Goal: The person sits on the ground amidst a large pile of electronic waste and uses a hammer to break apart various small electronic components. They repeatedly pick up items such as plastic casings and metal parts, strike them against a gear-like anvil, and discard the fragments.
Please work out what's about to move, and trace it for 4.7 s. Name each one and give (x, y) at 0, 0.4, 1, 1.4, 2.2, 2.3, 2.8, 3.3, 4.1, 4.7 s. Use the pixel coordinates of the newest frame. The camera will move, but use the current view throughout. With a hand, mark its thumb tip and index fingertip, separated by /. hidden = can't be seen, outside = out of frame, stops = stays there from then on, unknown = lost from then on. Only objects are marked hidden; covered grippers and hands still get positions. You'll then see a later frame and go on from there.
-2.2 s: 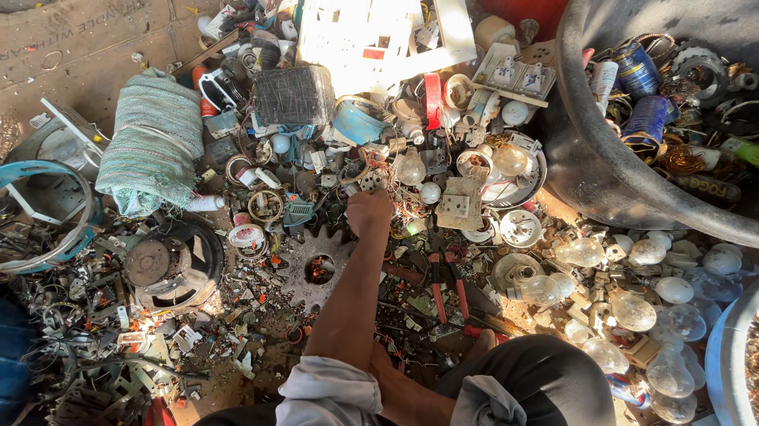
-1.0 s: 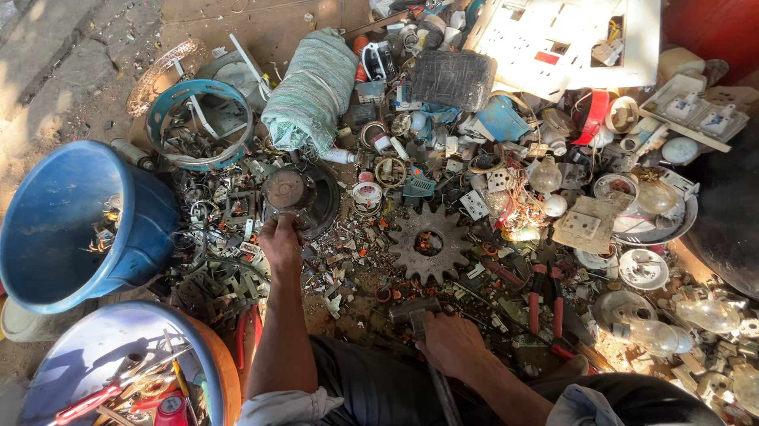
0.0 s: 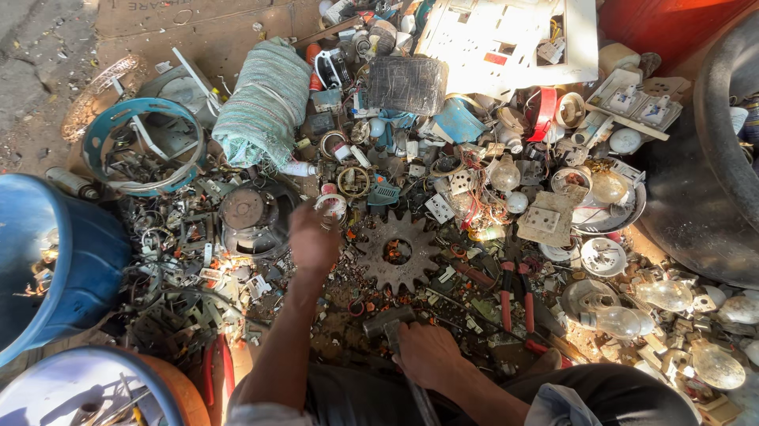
metal hammer: (401, 350) (400, 348) (408, 354) (417, 349) (418, 276) (437, 291) (434, 276) (429, 260) (418, 278) (412, 279)
brass ring component: (353, 181) (348, 181) (366, 279) (370, 274) (393, 269) (391, 272) (392, 271) (389, 269) (296, 231) (277, 221)
left hand: (329, 217)/(324, 206) (350, 191)/(345, 183) (343, 269)/(350, 264) (353, 276)/(349, 260) (393, 296)/(358, 257) (391, 294)/(359, 258) (390, 292)/(357, 261) (390, 295)/(358, 266) (299, 247)/(253, 240) (284, 234)/(245, 223)
right hand: (396, 359)/(410, 339) (398, 360)/(413, 343) (400, 373)/(409, 363) (412, 368)/(419, 360) (414, 304)/(419, 280) (422, 312)/(425, 297) (423, 302)/(423, 292) (426, 297)/(437, 298) (413, 297)/(413, 303) (407, 297)/(410, 314)

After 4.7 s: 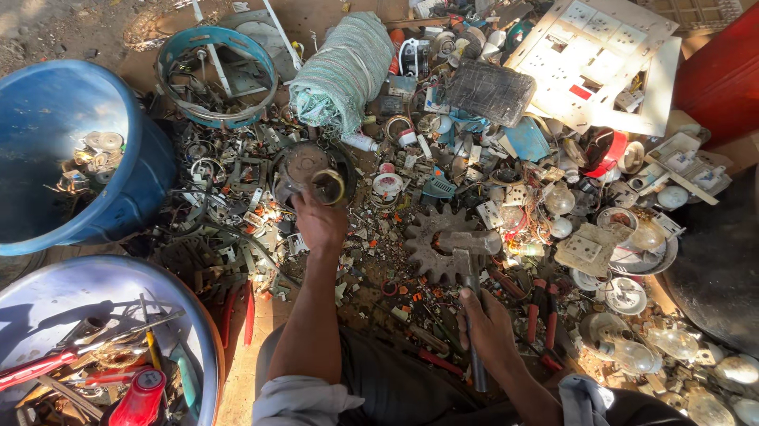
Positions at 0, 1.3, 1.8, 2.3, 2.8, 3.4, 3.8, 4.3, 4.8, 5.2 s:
metal hammer: (471, 272) (463, 284) (474, 284) (455, 268) (460, 275) (490, 279) (490, 270) (476, 263) (458, 277) (473, 280)
brass ring component: (326, 187) (418, 266) (421, 261) (422, 261) (424, 263) (423, 258) (424, 259) (426, 256) (425, 264) (425, 262)
left hand: (345, 199)/(310, 179) (403, 279)/(415, 233) (419, 268)/(416, 276) (419, 268)/(419, 280) (417, 264)/(411, 281) (416, 251)/(406, 248) (407, 259)/(403, 247) (412, 255)/(409, 254) (414, 244)/(413, 238) (421, 260)/(412, 259)
right hand: (465, 288)/(458, 306) (460, 295)/(465, 309) (467, 288)/(468, 304) (453, 290)/(463, 298) (462, 285)/(472, 285) (478, 301)/(482, 291) (482, 304)/(488, 301) (467, 293)/(473, 297) (454, 296)/(462, 310) (463, 289)/(463, 303)

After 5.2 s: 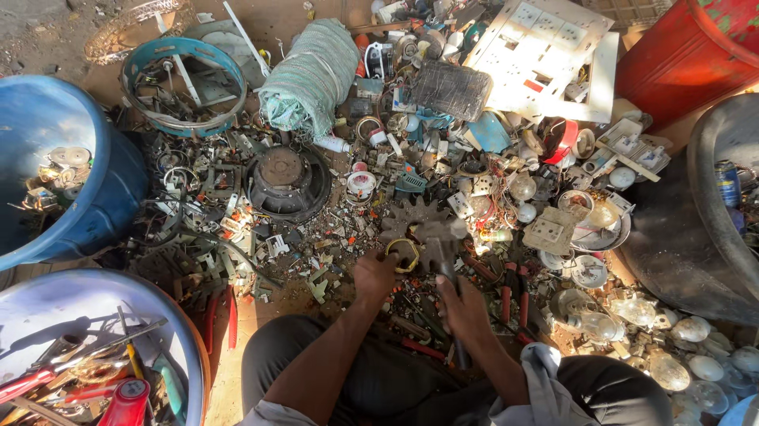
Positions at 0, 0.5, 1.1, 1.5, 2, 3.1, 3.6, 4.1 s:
metal hammer: (447, 267) (429, 256) (434, 248) (471, 235) (450, 241) (456, 288) (501, 352) (491, 335)
brass ring component: (402, 256) (399, 252) (401, 250) (402, 251) (400, 253) (385, 238) (418, 317) outside
left hand: (397, 254)/(389, 253) (397, 259)/(386, 255) (388, 247)/(384, 239) (385, 249)/(387, 238) (389, 259)/(379, 254) (374, 241)/(369, 227) (411, 298)/(410, 279) (391, 271)/(383, 258)
right hand: (439, 277)/(440, 290) (426, 283)/(439, 288) (435, 276)/(445, 282) (462, 274)/(464, 274) (451, 281)/(452, 282) (443, 291)/(444, 308) (444, 321)/(460, 298) (696, 263)/(681, 256)

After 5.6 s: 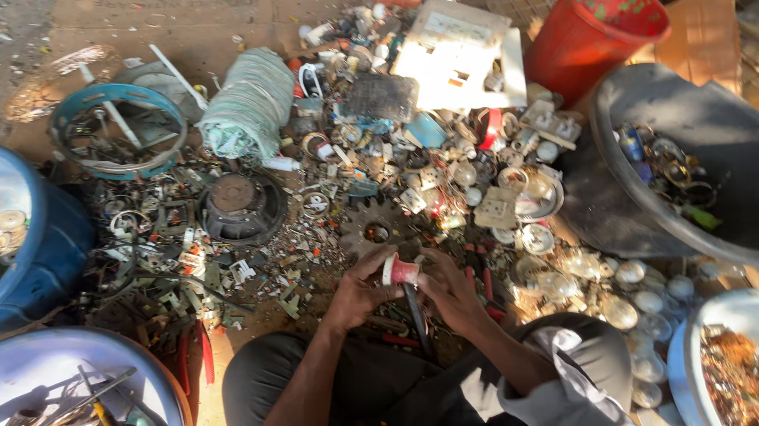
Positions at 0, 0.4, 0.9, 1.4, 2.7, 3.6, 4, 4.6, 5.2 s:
red and white bulb holder: (400, 271) (399, 289) (392, 292) (391, 289) (387, 288) (393, 272) stops
left hand: (400, 289)/(393, 246) (396, 274)/(395, 276) (385, 275)/(384, 279) (379, 266)/(386, 283) (381, 261)/(391, 273) (398, 262)/(393, 264) (393, 260)/(388, 275) stops
right hand: (423, 279)/(421, 258) (412, 280)/(404, 287) (403, 292)/(399, 297) (402, 288)/(400, 283) (397, 290)/(400, 277) (404, 283)/(407, 269) (407, 273)/(404, 264) stops

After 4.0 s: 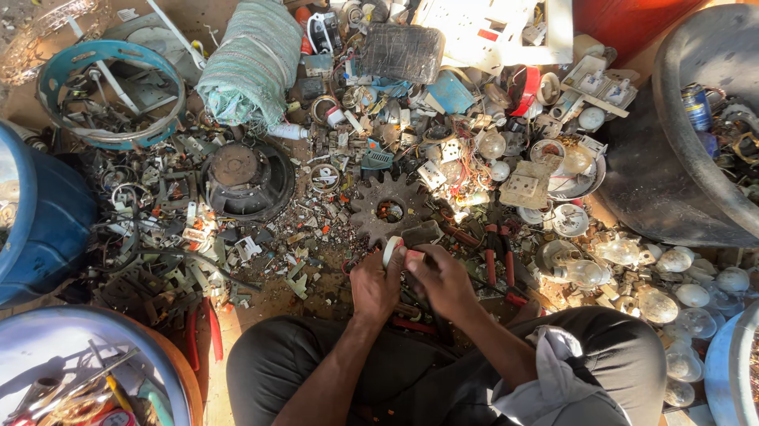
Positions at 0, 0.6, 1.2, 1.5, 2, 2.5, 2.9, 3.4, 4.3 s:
red and white bulb holder: (397, 253) (396, 254) (397, 255) (396, 252) (400, 253) (398, 253) (397, 256) (400, 256) (349, 245)
left hand: (399, 248)/(394, 263) (397, 247)/(394, 257) (397, 244)/(393, 258) (396, 244)/(393, 258) (397, 244)/(393, 263) (396, 243)/(394, 259) (397, 245)/(393, 264) (399, 246)/(393, 264) (332, 241)/(350, 232)
right hand: (415, 262)/(412, 251) (414, 264)/(416, 255) (413, 268)/(414, 251) (419, 272)/(417, 254) (411, 267)/(418, 247) (418, 266)/(414, 253) (411, 268)/(414, 255) (414, 268)/(418, 254) (415, 312)/(404, 297)

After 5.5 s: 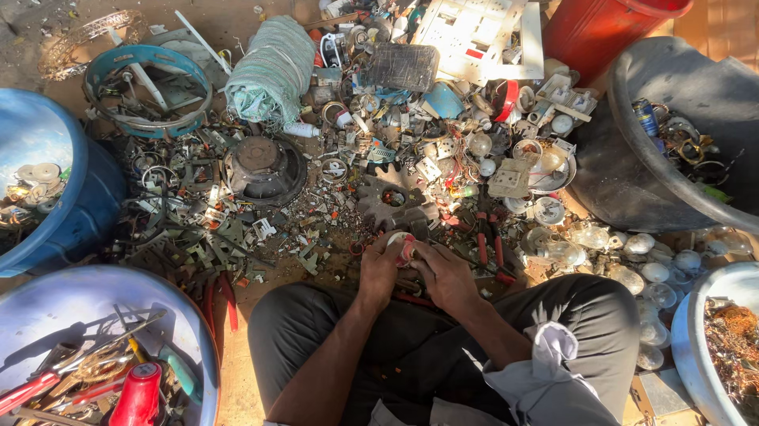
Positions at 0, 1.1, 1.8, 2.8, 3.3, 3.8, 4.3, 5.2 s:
metal hammer: (417, 227) (417, 227) (417, 227) (417, 234) (397, 223) (423, 232) (429, 226) (429, 226)
red and white bulb holder: (402, 247) (395, 254) (400, 252) (369, 227) (367, 231) (365, 232) (416, 257) (496, 257)
left hand: (399, 240)/(409, 235) (384, 237)/(394, 246) (396, 244)/(405, 247) (359, 231)/(355, 225) (356, 233)/(354, 226) (355, 237)/(358, 229) (404, 249)/(411, 241) (400, 243)/(400, 234)
right hand: (413, 265)/(411, 241) (401, 277)/(399, 255) (402, 275)/(404, 261) (412, 247)/(412, 249) (402, 247)/(407, 221) (415, 248)/(419, 239) (433, 233)/(415, 241) (527, 242)/(505, 237)

